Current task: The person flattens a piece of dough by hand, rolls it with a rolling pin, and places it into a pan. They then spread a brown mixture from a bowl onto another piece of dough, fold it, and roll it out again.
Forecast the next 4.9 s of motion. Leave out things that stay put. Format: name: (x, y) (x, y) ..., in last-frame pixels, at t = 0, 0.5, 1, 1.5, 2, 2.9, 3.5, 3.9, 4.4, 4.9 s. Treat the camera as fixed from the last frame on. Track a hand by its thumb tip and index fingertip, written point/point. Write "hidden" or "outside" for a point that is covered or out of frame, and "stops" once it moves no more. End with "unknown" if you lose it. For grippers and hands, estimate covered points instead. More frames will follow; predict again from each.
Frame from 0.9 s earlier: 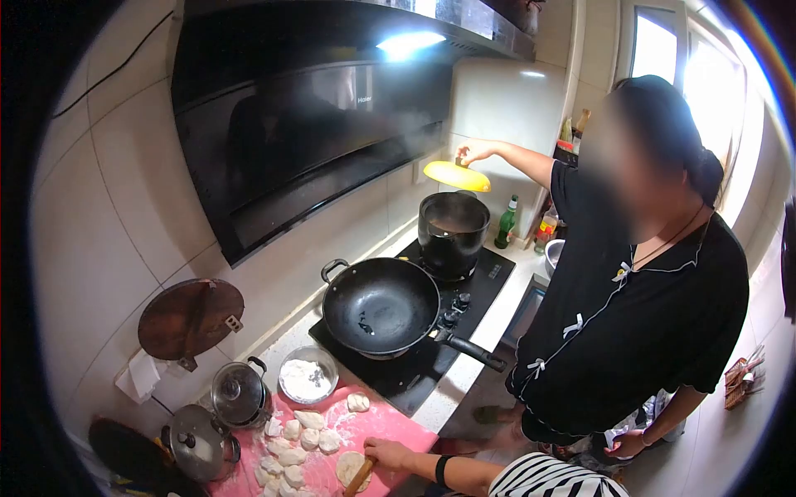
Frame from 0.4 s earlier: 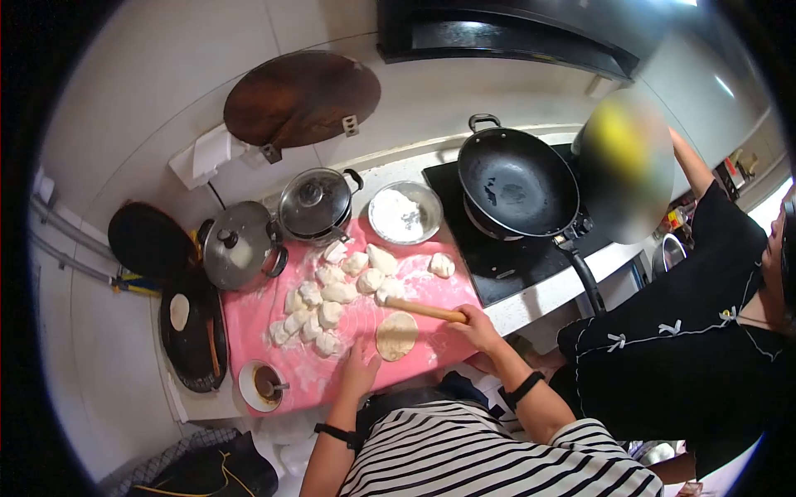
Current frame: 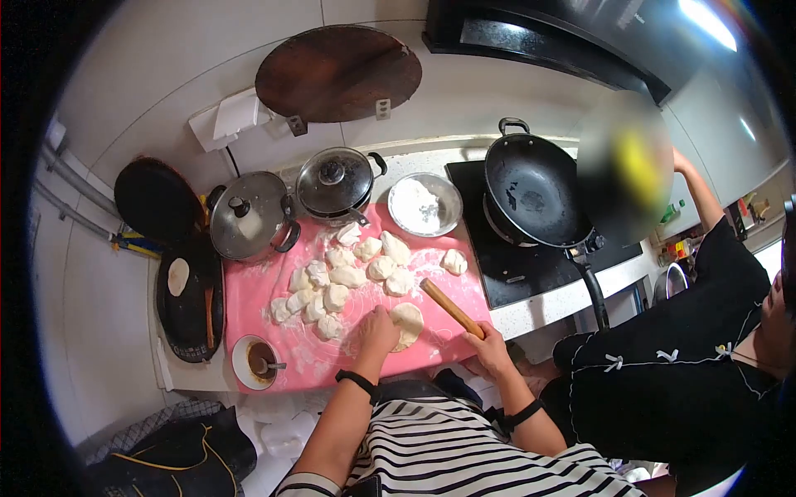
wooden rolling pin: (454, 311) (468, 307) (413, 313) (388, 322) (388, 308) (393, 319) (390, 332) (389, 332) (391, 343) (385, 314)
flattened round of dough: (403, 326) (386, 315) (388, 327) (388, 326) (390, 324) (393, 324) (390, 325) (389, 326) (391, 326) (397, 328)
left hand: (395, 326)/(383, 315) (392, 321)/(388, 312) (359, 345)/(356, 329) (372, 346)/(366, 315) (371, 324)/(367, 292) (373, 344)/(372, 308) (372, 363)/(367, 325) (370, 367)/(366, 331) (369, 376)/(368, 341) (369, 334)/(368, 313)
right hand: (464, 335)/(467, 330) (474, 331)/(477, 328) (442, 324)/(443, 311) (400, 341)/(406, 307) (397, 320)/(410, 289) (402, 333)/(416, 302) (405, 352)/(413, 321) (406, 354)/(411, 323) (414, 364)/(413, 335) (410, 316)/(402, 307)

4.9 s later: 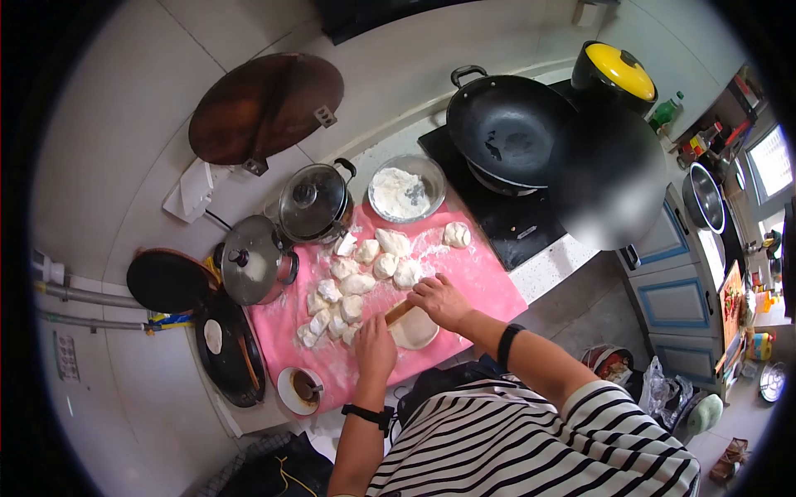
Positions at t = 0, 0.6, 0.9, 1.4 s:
wooden rolling pin: (399, 312) (409, 313) (411, 312) (422, 319)
left hand: (390, 336)/(383, 315) (410, 354)/(391, 324) (411, 356)/(394, 324) (405, 352)/(388, 333)
right hand: (424, 307)/(413, 299) (433, 331)/(424, 298) (435, 322)/(424, 292) (463, 306)/(457, 300)

